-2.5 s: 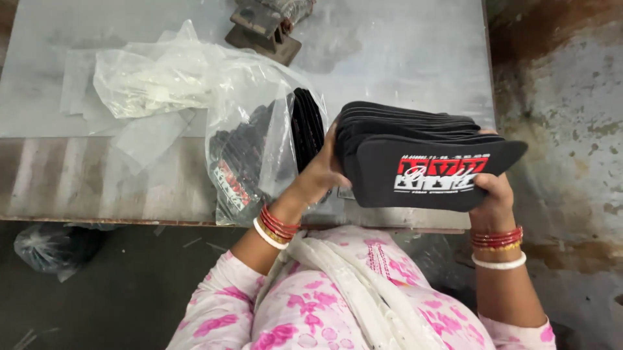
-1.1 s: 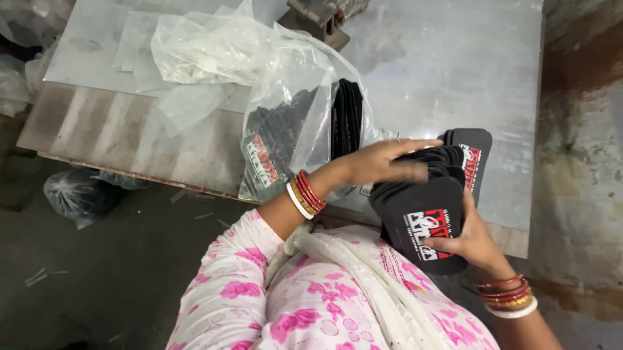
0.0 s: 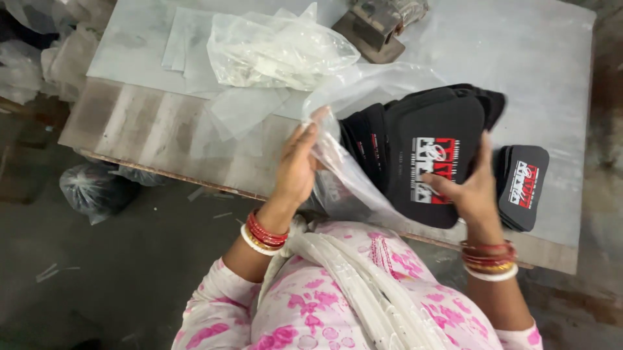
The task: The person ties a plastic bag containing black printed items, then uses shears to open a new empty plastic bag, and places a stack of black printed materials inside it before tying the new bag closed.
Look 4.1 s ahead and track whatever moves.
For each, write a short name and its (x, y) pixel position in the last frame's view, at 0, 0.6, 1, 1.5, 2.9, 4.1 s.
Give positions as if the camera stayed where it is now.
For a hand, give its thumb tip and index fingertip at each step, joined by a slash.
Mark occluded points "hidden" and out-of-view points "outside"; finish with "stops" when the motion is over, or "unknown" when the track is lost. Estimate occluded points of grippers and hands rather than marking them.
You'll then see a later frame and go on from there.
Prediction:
clear plastic bag of black printed pieces: (358, 146) (403, 142) (384, 133) (347, 132) stops
thick stack of black printed pieces: (438, 154) (411, 135) (403, 130) stops
thin stack of black printed pieces: (522, 187) (522, 187) (522, 166) (513, 168) (554, 157) (431, 192)
left hand: (309, 129)/(324, 113) (331, 137)/(342, 114) (302, 146)/(306, 123) (342, 194)/(348, 173) (466, 168)/(449, 132) (313, 136)/(276, 104)
right hand: (422, 180)/(470, 128) (363, 179)/(372, 136) (506, 149)/(506, 141) (484, 179)/(490, 177) (534, 208)/(549, 159) (424, 171)/(420, 141)

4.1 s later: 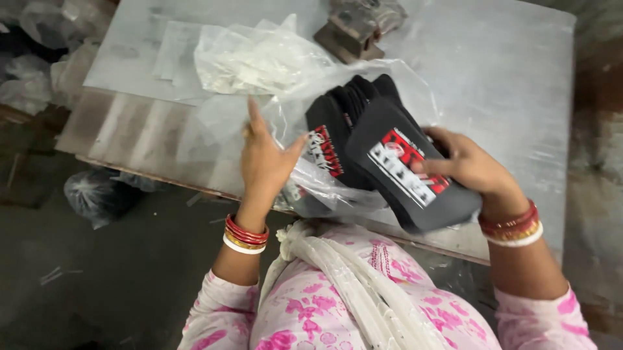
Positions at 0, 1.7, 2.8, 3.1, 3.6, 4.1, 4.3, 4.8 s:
clear plastic bag of black printed pieces: (336, 141) (376, 144) (396, 156) (412, 145) (394, 170) (382, 177) stops
left hand: (308, 132)/(271, 101) (232, 78)/(247, 86) (335, 89)/(352, 65) (313, 77)/(347, 74) (316, 97)/(331, 93) (429, 174)/(422, 100) (431, 146)/(434, 118) (412, 123)/(428, 132)
right hand: (417, 166)/(413, 137) (589, 98)/(595, 70) (523, 118)/(509, 108) (581, 127)/(586, 98) (560, 117)/(544, 134) (421, 162)/(425, 149) (414, 154)/(414, 137) (430, 143)/(430, 141)

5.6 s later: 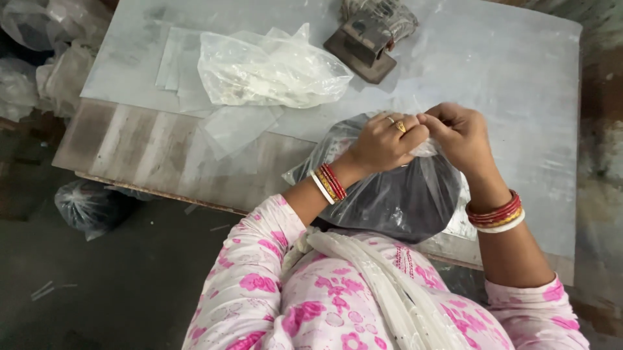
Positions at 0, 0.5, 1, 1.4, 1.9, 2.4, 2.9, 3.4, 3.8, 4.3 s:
clear plastic bag of black printed pieces: (385, 180) (380, 172) (382, 173) (377, 169) (378, 170) (380, 176) (382, 172) (381, 170) (387, 148) (397, 143)
left hand: (415, 144)/(418, 134) (411, 130)/(416, 82) (413, 141)/(400, 141) (391, 186)/(374, 191) (425, 169)/(437, 141) (420, 146)/(433, 143) (406, 144)/(410, 146) (409, 140)/(401, 139) (388, 184)/(395, 164) (367, 149)/(366, 121)
right hand: (429, 114)/(424, 119) (433, 126)/(432, 127) (437, 91)/(443, 101) (433, 102)/(434, 107) (415, 168)/(422, 167) (433, 160)/(430, 162) (448, 113)/(414, 125) (414, 112)/(418, 123) (427, 85)/(434, 88) (459, 177)/(462, 163)

